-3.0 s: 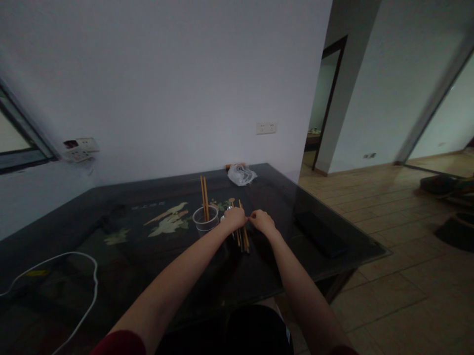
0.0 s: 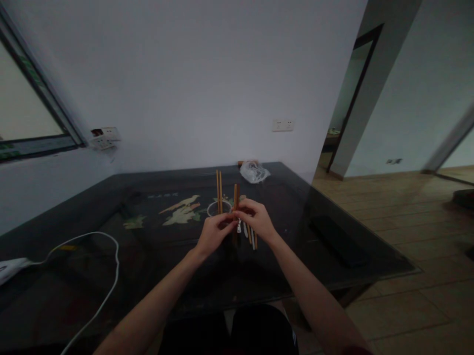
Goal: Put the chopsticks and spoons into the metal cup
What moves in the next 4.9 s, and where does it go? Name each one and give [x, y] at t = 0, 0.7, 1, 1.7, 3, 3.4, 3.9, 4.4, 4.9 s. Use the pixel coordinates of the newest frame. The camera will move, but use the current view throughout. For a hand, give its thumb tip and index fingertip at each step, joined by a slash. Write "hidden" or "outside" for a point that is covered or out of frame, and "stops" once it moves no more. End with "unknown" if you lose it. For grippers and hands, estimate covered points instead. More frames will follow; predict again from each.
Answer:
pair of wooden chopsticks: [236, 211] [232, 215] [233, 216] [231, 216] [211, 182] [212, 188] [212, 193] [215, 193] [217, 193]
left hand: [237, 223]/[239, 220] [234, 227]/[235, 224] [235, 228]/[236, 225] [233, 226]/[234, 224] [214, 191]/[213, 193] [216, 197]/[215, 197] [216, 201]/[213, 203] [216, 201]/[214, 198] [219, 190]/[217, 191]
right hand: [234, 211]/[235, 213] [228, 214]/[228, 214] [230, 214]/[229, 212] [229, 216]/[231, 214] [219, 232]/[223, 208] stops

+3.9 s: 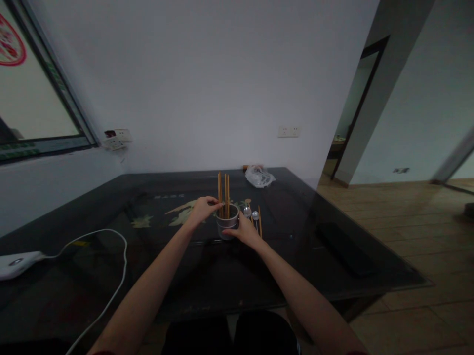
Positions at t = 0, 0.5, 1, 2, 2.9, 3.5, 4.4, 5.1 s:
left hand: [223, 204]/[220, 206] [224, 204]/[222, 201] [226, 193]/[224, 195] [226, 195]/[224, 198] [211, 217]/[217, 213] [214, 219]/[219, 215] [199, 213]/[204, 210] [263, 257]/[266, 254]
right hand: [223, 233]/[229, 209] [224, 232]/[229, 210] [224, 232]/[229, 210] [224, 233]/[230, 211] [226, 233]/[229, 213] [226, 233]/[230, 216] [252, 213]/[252, 207] [253, 221]/[255, 223]

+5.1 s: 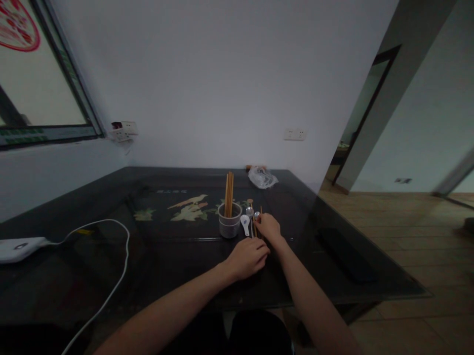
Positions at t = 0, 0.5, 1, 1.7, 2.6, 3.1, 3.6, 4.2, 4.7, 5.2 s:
pair of wooden chopsticks: [258, 228] [258, 230] [259, 230] [265, 221] [266, 228] [267, 229] [270, 223] [252, 217] [251, 208] [250, 211]
left hand: [265, 256]/[268, 253] [259, 254]/[262, 251] [258, 254]/[261, 245] [260, 257]/[264, 246] [262, 261]/[267, 247] unknown
right hand: [255, 220]/[257, 222] [254, 221]/[257, 219] [255, 220]/[257, 218] [263, 215]/[267, 217] [262, 221]/[268, 223] [264, 223]/[270, 220] [269, 225]/[273, 222] [253, 209]/[253, 207] [247, 215]/[252, 208] [246, 214]/[248, 214]

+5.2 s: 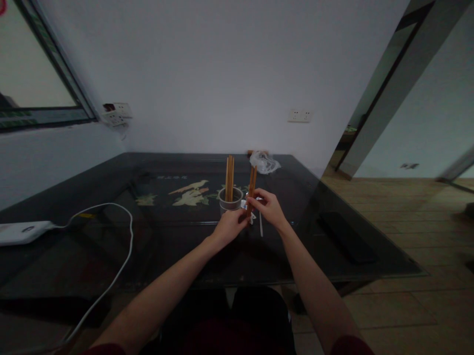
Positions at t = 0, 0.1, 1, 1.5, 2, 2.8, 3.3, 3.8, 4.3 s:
pair of wooden chopsticks: [251, 194] [250, 195] [250, 198] [251, 198] [254, 198] [254, 198] [261, 166] [237, 176] [236, 176]
left hand: [249, 218]/[250, 219] [249, 218]/[250, 220] [250, 218]/[250, 221] [251, 218]/[252, 216] [220, 196]/[215, 185] [233, 215]/[226, 199] stops
right hand: [247, 199]/[249, 199] [247, 200]/[249, 201] [248, 201]/[248, 199] [249, 199]/[249, 200] [252, 196]/[252, 197] [255, 192]/[255, 194] [263, 159]/[263, 160] [233, 172]/[237, 176] [232, 175]/[236, 177]

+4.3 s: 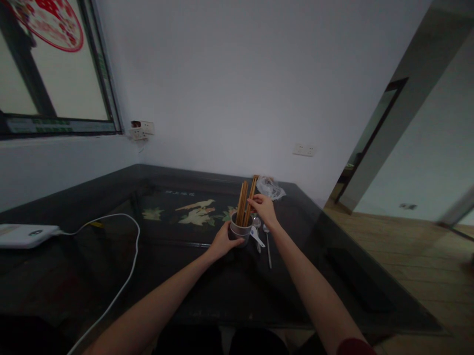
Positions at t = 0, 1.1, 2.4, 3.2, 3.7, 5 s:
left hand: [243, 240]/[237, 223] [244, 240]/[238, 221] [244, 240]/[237, 223] [243, 239]/[236, 223] [243, 239]/[237, 221] [230, 219]/[225, 208]
right hand: [247, 200]/[249, 202] [245, 204]/[248, 206] [248, 204]/[248, 207] [272, 225]/[270, 231] [271, 225]/[268, 234] [273, 226]/[272, 236]

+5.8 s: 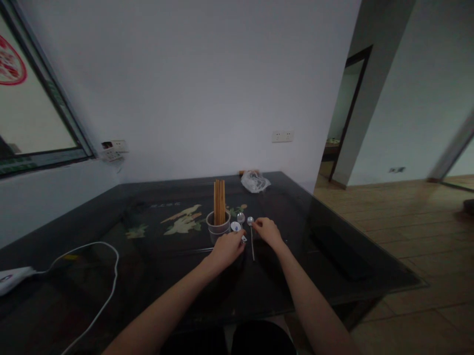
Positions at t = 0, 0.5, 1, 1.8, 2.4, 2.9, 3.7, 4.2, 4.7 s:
white ceramic soup spoon: [237, 229] [238, 229] [239, 229] [249, 218] [244, 217] [235, 216] [219, 203] [225, 213] [225, 215]
left hand: [244, 243]/[246, 236] [245, 241]/[245, 237] [244, 237]/[247, 232] [246, 240]/[256, 229] [239, 222]/[238, 227] [234, 216]/[232, 226] [217, 203]/[215, 211] [221, 214]/[220, 218] [221, 215]/[218, 220]
right hand: [253, 223]/[254, 228] [251, 223]/[253, 228] [251, 224]/[251, 229] [248, 220]/[249, 227] [244, 218]/[246, 227] [242, 219]/[241, 227] [219, 242]/[223, 219] [216, 238]/[224, 221] [217, 238]/[224, 222]

